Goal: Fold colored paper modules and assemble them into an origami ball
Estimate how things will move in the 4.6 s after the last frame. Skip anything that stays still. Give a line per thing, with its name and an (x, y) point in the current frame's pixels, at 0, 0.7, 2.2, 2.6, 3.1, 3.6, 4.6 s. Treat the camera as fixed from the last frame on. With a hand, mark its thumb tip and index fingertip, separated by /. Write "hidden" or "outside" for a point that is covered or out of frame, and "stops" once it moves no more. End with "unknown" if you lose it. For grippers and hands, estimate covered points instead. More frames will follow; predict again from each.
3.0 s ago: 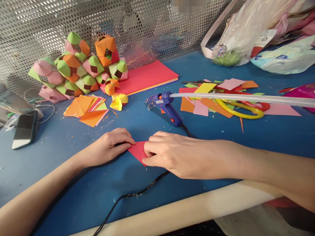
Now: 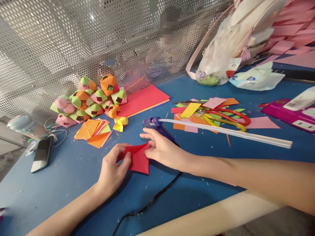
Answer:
red origami paper square: (138, 158) (139, 163) (138, 160) (137, 161) (137, 162) (139, 167) (138, 169)
left hand: (129, 153)/(130, 156) (135, 159)/(131, 157) (134, 156)/(132, 152) (130, 154)/(132, 152) (129, 154)/(130, 152) (130, 155)/(134, 156) (137, 160)/(142, 160)
right hand: (145, 152)/(142, 131) (146, 158)/(138, 139) (144, 151)/(145, 149) (143, 151)/(147, 148) (143, 151)/(146, 150) (141, 152)/(146, 153) (140, 165)/(141, 160)

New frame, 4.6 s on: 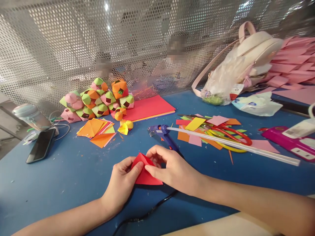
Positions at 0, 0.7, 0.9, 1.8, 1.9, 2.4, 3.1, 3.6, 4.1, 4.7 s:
red origami paper square: (144, 172) (146, 178) (146, 178) (147, 174) (147, 174) (147, 175) (149, 174) (149, 172) stops
left hand: (143, 162)/(148, 164) (144, 163)/(147, 163) (142, 162)/(146, 165) (144, 165)/(147, 167) (145, 166)/(147, 167) (142, 169)/(148, 166) (146, 165)/(150, 166) (140, 170)/(149, 161) (144, 163)/(150, 159) (142, 165)/(150, 161)
right hand: (147, 167)/(148, 162) (150, 166)/(155, 170) (148, 167)/(155, 171) (153, 163)/(146, 168) (154, 164)/(147, 169) (155, 166)/(146, 171) (152, 164)/(150, 165) (153, 162)/(152, 166) (153, 162)/(148, 165) (154, 160)/(148, 157)

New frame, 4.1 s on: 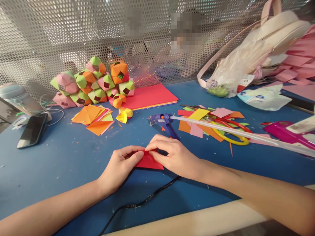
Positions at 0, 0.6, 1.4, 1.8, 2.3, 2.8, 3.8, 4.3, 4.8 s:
left hand: (142, 152)/(149, 148) (140, 154)/(149, 150) (144, 153)/(146, 153) (143, 151)/(145, 152) (144, 151)/(149, 148) (147, 154)/(149, 153) (144, 155)/(147, 157) (146, 156)/(144, 157) (144, 152)/(150, 152)
right hand: (153, 151)/(147, 154) (153, 150)/(147, 146) (153, 145)/(148, 141) (153, 149)/(152, 153) (153, 148)/(154, 154) (153, 149)/(153, 155) (149, 149)/(148, 154) (149, 151)/(145, 155) (151, 150)/(150, 156)

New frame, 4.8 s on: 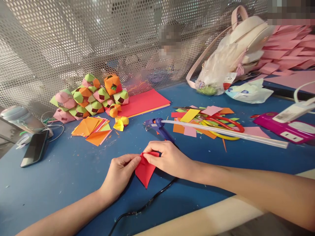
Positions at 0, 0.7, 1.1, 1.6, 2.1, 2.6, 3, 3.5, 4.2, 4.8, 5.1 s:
red origami paper square: (145, 170) (145, 173) (145, 176) (147, 180) (141, 165) (142, 166) (143, 169) (143, 169) (145, 170) (147, 177) (146, 172)
left hand: (141, 158)/(147, 157) (142, 160)/(145, 164) (142, 163)/(144, 167) (142, 166)/(144, 172) (140, 159)/(135, 163) (137, 158)/(131, 161) (139, 160)/(132, 162) (139, 159)/(133, 162) (143, 162)/(137, 160) (142, 167)/(138, 168) (140, 164)/(138, 165)
right hand: (147, 155)/(147, 161) (146, 157)/(146, 164) (144, 160)/(145, 163) (145, 162)/(148, 166) (142, 158)/(146, 156) (147, 156)/(145, 162) (144, 157)/(144, 164) (141, 157)/(141, 160) (143, 158)/(146, 162) (142, 162)/(141, 165) (141, 163)/(139, 159)

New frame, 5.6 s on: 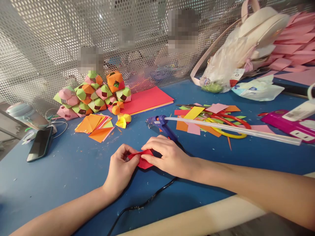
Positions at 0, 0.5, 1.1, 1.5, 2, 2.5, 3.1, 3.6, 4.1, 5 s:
red origami paper square: (143, 160) (141, 154) (140, 157) (139, 158) (140, 158) (141, 156) (141, 157) stops
left hand: (139, 155)/(136, 157) (138, 153)/(134, 155) (141, 153)/(135, 157) (141, 153)/(134, 157) (140, 152)/(137, 154) (139, 151)/(137, 155) (141, 152)/(140, 155) (142, 153)/(142, 155) (142, 156)/(139, 156) (142, 153)/(146, 154)
right hand: (144, 154)/(143, 153) (144, 151)/(146, 147) (147, 152)/(149, 156) (146, 154)/(145, 158) (142, 154)/(142, 155) (143, 148)/(145, 157) (143, 152)/(145, 156) (144, 150)/(146, 155) (145, 154)/(148, 158) (148, 153)/(152, 161)

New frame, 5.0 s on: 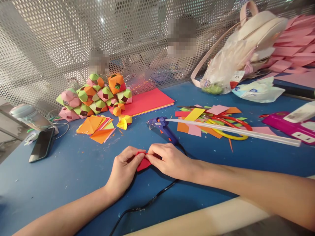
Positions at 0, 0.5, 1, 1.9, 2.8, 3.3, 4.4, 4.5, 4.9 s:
red origami paper square: (143, 161) (143, 162) (143, 164) (142, 160) (143, 160) (140, 161) (121, 146) stops
left hand: (143, 154)/(148, 155) (143, 160)/(144, 157) (142, 158)/(140, 158) (144, 156)/(140, 158) (142, 155)/(138, 157) (137, 159)/(136, 157) (107, 130)/(111, 131) (95, 127)/(98, 127) (96, 137)/(97, 131)
right hand: (149, 154)/(154, 162) (147, 156)/(152, 163) (146, 155)/(150, 159) (146, 156)/(151, 161) (147, 154)/(152, 160) (146, 155)/(152, 161) (146, 161)/(154, 167) (148, 163)/(154, 168) (155, 171)/(154, 172)

